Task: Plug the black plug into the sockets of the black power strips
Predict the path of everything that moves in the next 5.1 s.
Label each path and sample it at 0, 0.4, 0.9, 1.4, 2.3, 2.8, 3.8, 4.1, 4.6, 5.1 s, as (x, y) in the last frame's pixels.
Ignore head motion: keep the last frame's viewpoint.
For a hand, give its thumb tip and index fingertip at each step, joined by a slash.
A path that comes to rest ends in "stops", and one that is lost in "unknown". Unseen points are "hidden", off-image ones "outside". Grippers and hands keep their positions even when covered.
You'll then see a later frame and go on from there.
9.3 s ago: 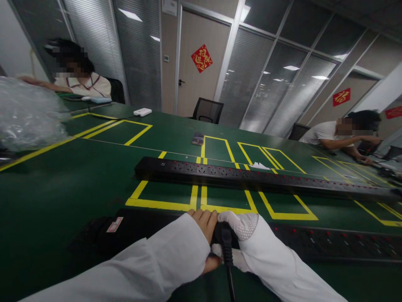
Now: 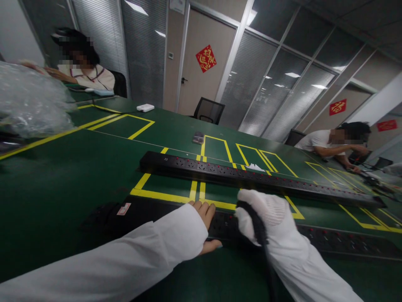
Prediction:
black plug with cord: (252, 215) (247, 231) (245, 227) (239, 229) (219, 232) (215, 232) (215, 227) (215, 228) (215, 230) (215, 232)
long black power strip with sticker: (252, 230) (251, 230) (252, 230) (248, 230) (225, 233) (220, 233) (220, 229) (220, 230) stops
left hand: (217, 232)/(213, 204) (219, 238)/(213, 204) (217, 237)/(214, 204) (223, 238)/(216, 204) (212, 246)/(213, 211) (207, 240)/(206, 213) (205, 225)/(207, 216) (203, 224)/(208, 212) stops
right hand: (240, 206)/(237, 197) (237, 218)/(240, 212) (235, 219)/(237, 217) (231, 224)/(233, 217) (211, 234)/(214, 216) (205, 234)/(209, 218) (208, 229)/(209, 212) (208, 233)/(210, 215) (208, 234)/(211, 218) (209, 232)/(213, 218)

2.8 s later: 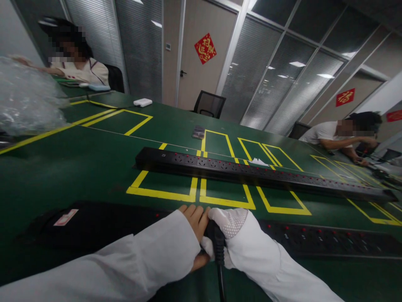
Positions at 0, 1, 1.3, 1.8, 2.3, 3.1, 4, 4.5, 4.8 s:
left hand: (207, 241)/(206, 212) (205, 226)/(207, 216) (203, 224)/(209, 211) (204, 220)/(209, 209) (204, 221)/(209, 208) (204, 225)/(208, 211) (205, 223)/(205, 216) (207, 227)/(206, 216) (205, 249)/(206, 219)

